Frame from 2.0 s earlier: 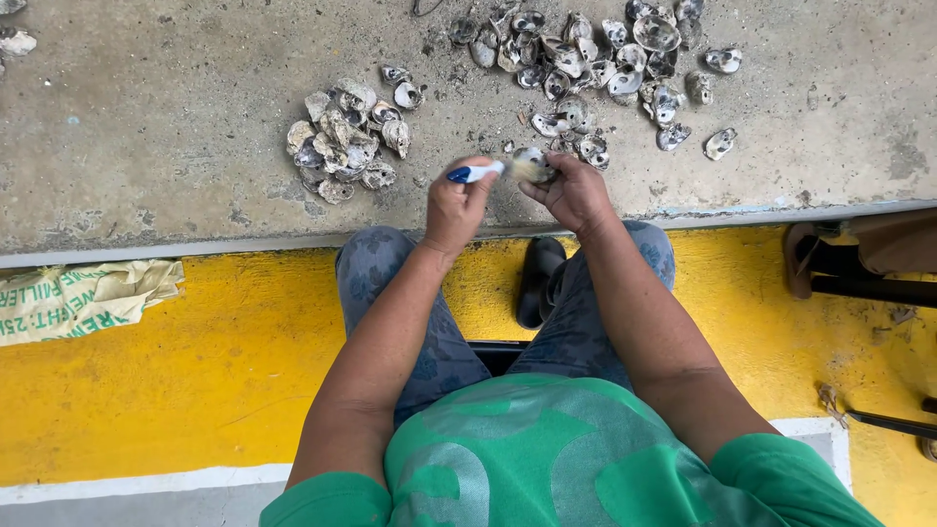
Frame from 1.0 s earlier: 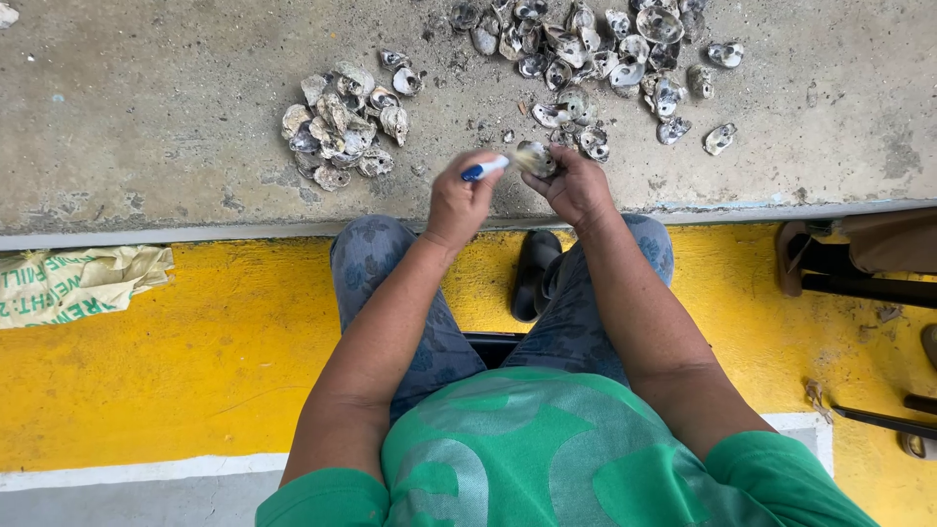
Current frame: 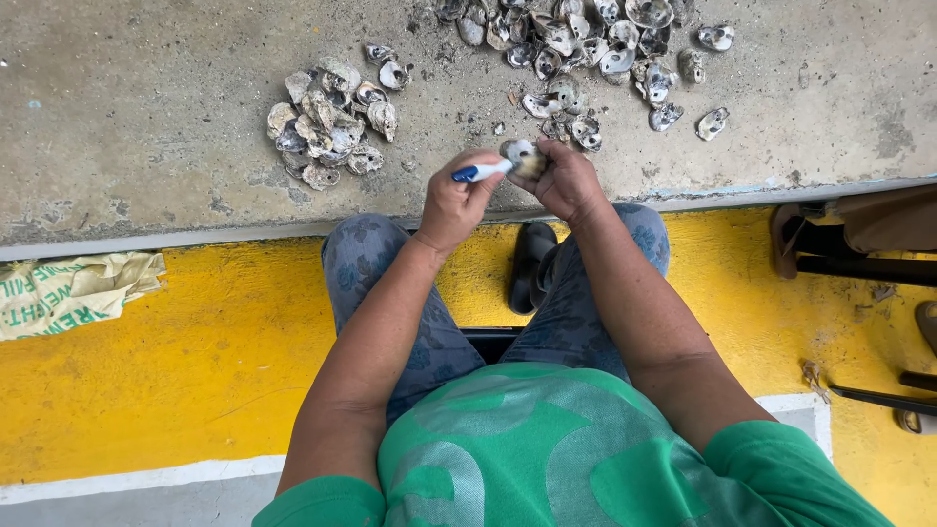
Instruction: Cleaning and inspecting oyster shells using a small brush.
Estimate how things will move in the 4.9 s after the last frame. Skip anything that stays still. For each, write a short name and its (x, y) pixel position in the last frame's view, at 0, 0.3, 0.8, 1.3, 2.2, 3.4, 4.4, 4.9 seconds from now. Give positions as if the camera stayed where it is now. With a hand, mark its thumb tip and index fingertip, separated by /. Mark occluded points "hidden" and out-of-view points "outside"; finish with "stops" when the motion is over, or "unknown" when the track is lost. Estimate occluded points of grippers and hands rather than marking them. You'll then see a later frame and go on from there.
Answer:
small blue and white brush: (496, 168) (490, 161) (485, 159) (451, 146) (472, 154) (478, 160) (485, 178) (478, 173)
pale oyster shell with dark spot: (521, 155) (524, 152) (522, 157) (531, 162) (529, 165) (514, 122) (395, 80) (395, 80)
left hand: (500, 172)/(502, 163) (493, 168)/(495, 161) (483, 158)/(484, 154) (456, 147)/(456, 140) (478, 156)/(480, 147) (484, 168)/(481, 168) (494, 181)/(490, 178) (489, 177)/(484, 172)
right hand: (546, 138)/(529, 140) (549, 137)/(528, 144) (546, 140)/(532, 144) (549, 149)/(531, 146) (537, 164)/(532, 147) (527, 118)/(525, 102) (653, 126)/(658, 123) (576, 143)/(588, 123)

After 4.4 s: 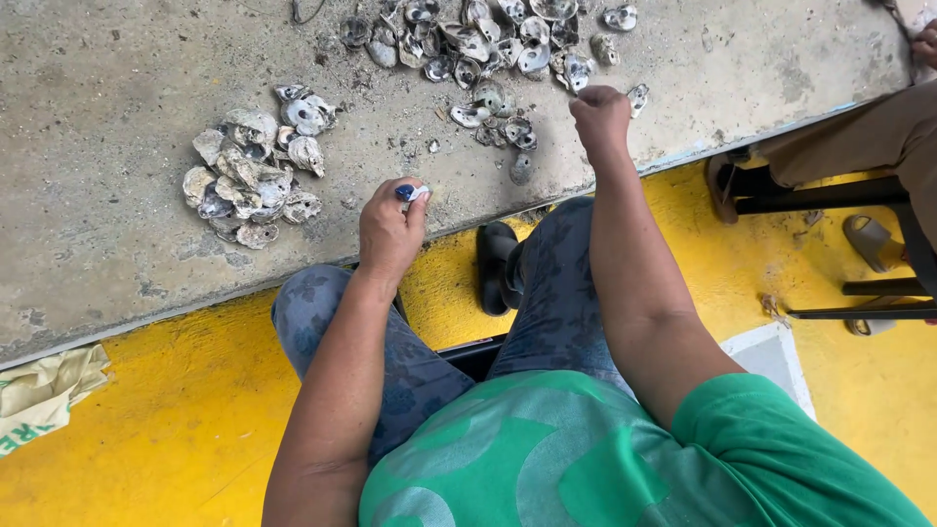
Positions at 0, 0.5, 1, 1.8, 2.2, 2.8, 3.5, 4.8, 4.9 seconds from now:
small blue and white brush: (416, 193) (408, 190) (404, 171) (412, 173) (405, 171) (408, 174) (425, 183) (440, 193) (429, 186)
dark rough oyster shell: (517, 130) (504, 129) (470, 152) (449, 164) (453, 162) (455, 165) (463, 166) (459, 165) (456, 169)
left hand: (425, 195)/(421, 193) (420, 192)/(414, 188) (404, 175)/(403, 164) (416, 179)/(414, 169) (414, 178)/(410, 165) (415, 181)/(412, 169) (422, 183)/(419, 173) (447, 202)/(446, 188) (435, 191)/(432, 175)
right hand: (572, 101)/(576, 97) (502, 133)/(509, 110) (474, 145)/(465, 134) (470, 137)/(458, 142) (469, 130)/(460, 141) (469, 136)/(459, 144) (466, 135)/(465, 151) (466, 139)/(459, 149) (464, 140)/(454, 150)

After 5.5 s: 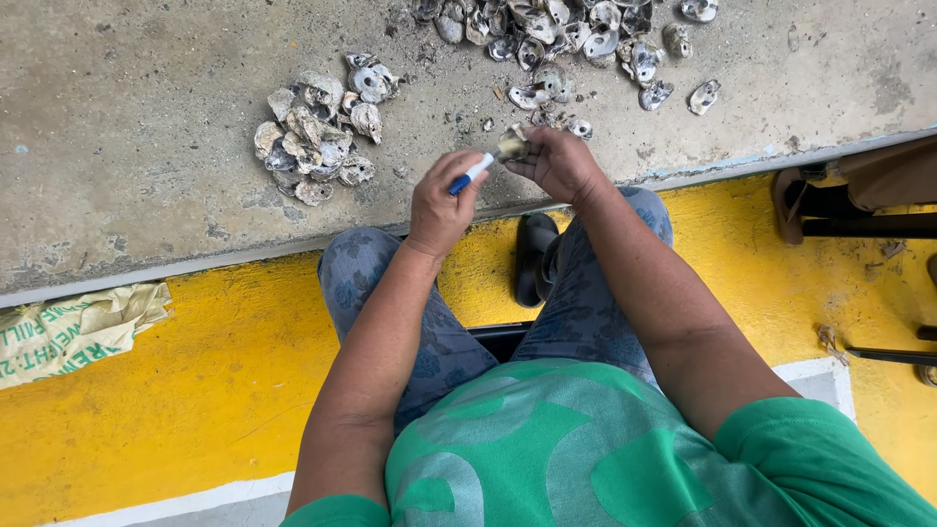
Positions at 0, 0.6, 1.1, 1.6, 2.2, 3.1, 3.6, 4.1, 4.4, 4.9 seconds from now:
small blue and white brush: (483, 165) (485, 165) (466, 158) (468, 160) (468, 167) (474, 166) (470, 167) (466, 148) (452, 146) (483, 155)
dark rough oyster shell: (517, 145) (516, 148) (508, 150) (506, 153) (504, 110) (337, 58) stops
elongated white oyster shell: (524, 97) (524, 97) (524, 97) (524, 97) (524, 97) (524, 97) (541, 98) (524, 127) (508, 145) (524, 151)
left hand: (484, 173)/(484, 158) (486, 171)/(484, 155) (473, 166)/(470, 155) (476, 163)/(473, 155) (476, 173)/(471, 168) (481, 169)/(477, 165) (479, 168)/(475, 163) (470, 156)/(471, 147) (462, 147)/(462, 142) (483, 159)/(482, 148)
right hand: (532, 128)/(515, 136) (518, 162)/(509, 155) (521, 161)/(515, 130) (520, 160)/(512, 124) (506, 125)/(507, 111) (596, 87)/(602, 80) (564, 102)/(548, 91) (537, 123)/(534, 121) (530, 136)/(525, 138) (534, 141)/(530, 142)

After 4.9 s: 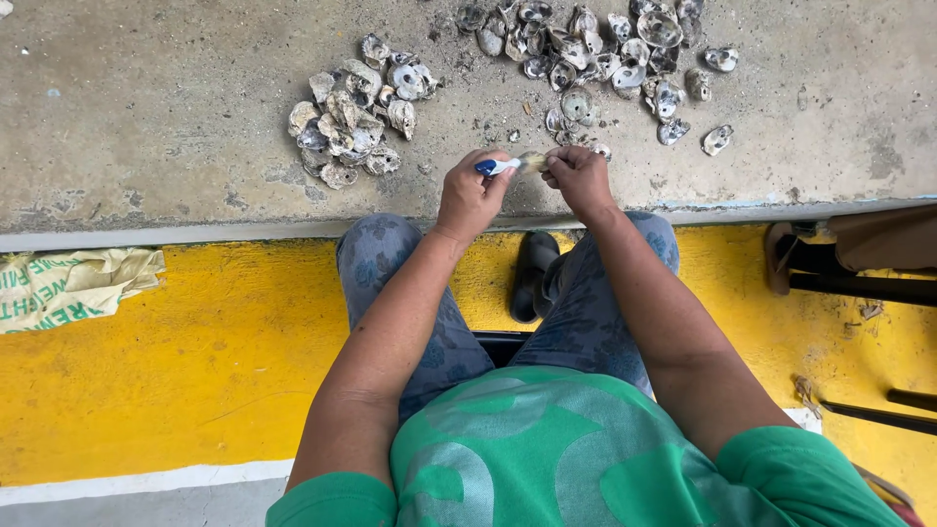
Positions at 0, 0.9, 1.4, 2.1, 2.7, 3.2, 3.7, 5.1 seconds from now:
small blue and white brush: (508, 164) (485, 160) (507, 165) (498, 168) (510, 172) (519, 183) (513, 176) (524, 187)
elongated white oyster shell: (548, 165) (549, 155) (545, 163) (542, 172) (538, 182) (541, 167) (545, 171) (553, 162)
left hand: (508, 168)/(508, 157) (491, 165)/(490, 159) (513, 168)/(512, 161) (506, 170)/(505, 163) (517, 178)/(516, 168) (522, 190)/(524, 174) (511, 183)/(516, 168) (524, 196)/(534, 179)
right hand: (552, 160)/(548, 161) (567, 156)/(566, 144) (555, 161)/(541, 165) (569, 181)/(547, 168) (536, 194)/(530, 180) (542, 186)/(541, 173) (541, 186)/(539, 176) (553, 179)/(550, 165)

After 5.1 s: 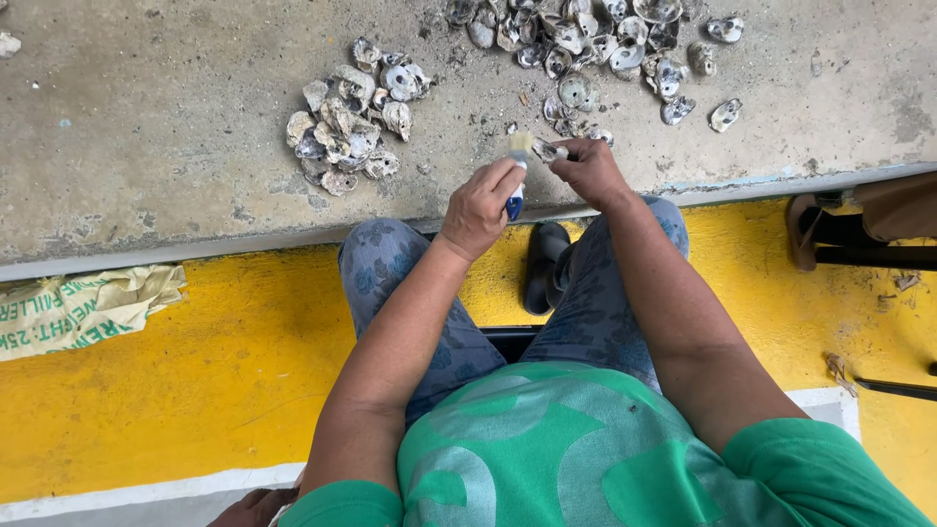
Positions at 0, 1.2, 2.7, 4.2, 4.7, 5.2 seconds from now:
small blue and white brush: (517, 179) (490, 159) (476, 163) (499, 169) (497, 163) (518, 195)
elongated white oyster shell: (548, 149) (541, 155) (391, 98) stops
round greenish oyster shell: (574, 92) (574, 92) (574, 92) (535, 167) (542, 162) (544, 165)
left hand: (517, 187)/(526, 170) (495, 164)/(496, 157) (488, 168)/(486, 161) (499, 171)/(503, 164) (500, 170)/(501, 158) (523, 201)/(527, 188)
right hand: (551, 166)/(547, 151) (540, 162)/(543, 131) (624, 124)/(630, 119) (544, 170)/(540, 157) (555, 163)/(549, 154) (557, 162)/(551, 155)

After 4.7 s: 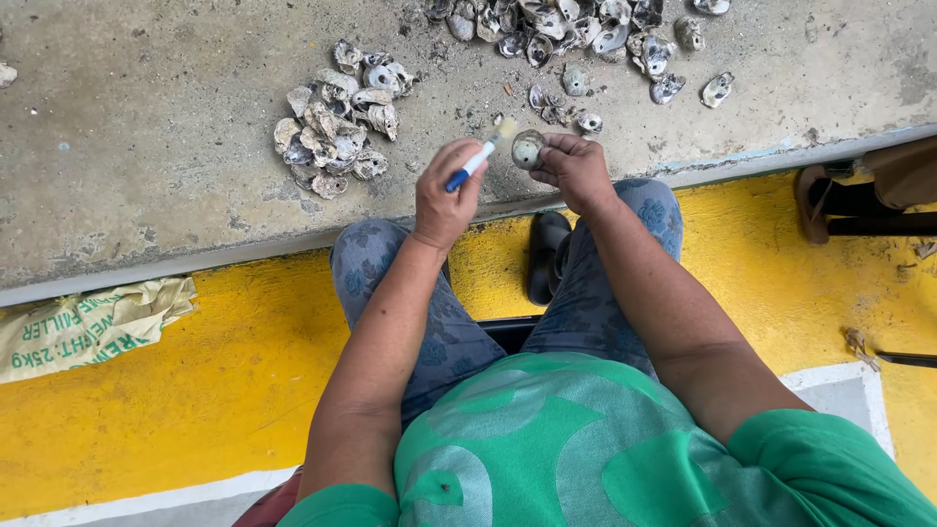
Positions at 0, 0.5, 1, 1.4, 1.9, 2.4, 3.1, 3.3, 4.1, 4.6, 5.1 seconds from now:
small blue and white brush: (480, 155) (504, 185) (472, 155) (494, 173) (477, 159) (497, 177) (501, 182) (479, 163) (500, 181) (488, 168) (492, 178)
left hand: (484, 162)/(484, 149) (510, 191)/(512, 177) (481, 163)/(481, 150) (497, 176)/(496, 162) (484, 168)/(484, 155) (498, 178)/(499, 164) (507, 187)/(507, 169) (488, 170)/(485, 152) (502, 183)/(501, 169) (495, 173)/(492, 158) (496, 179)/(496, 163)
right hand: (544, 149)/(538, 141) (547, 148)/(541, 142) (531, 169)/(528, 144) (531, 169)/(530, 148) (542, 156)/(542, 140) (532, 165)/(528, 145) (550, 143)/(526, 151) (553, 138)/(526, 145) (555, 139)/(534, 147) (549, 143)/(527, 152) (542, 141)/(519, 157)

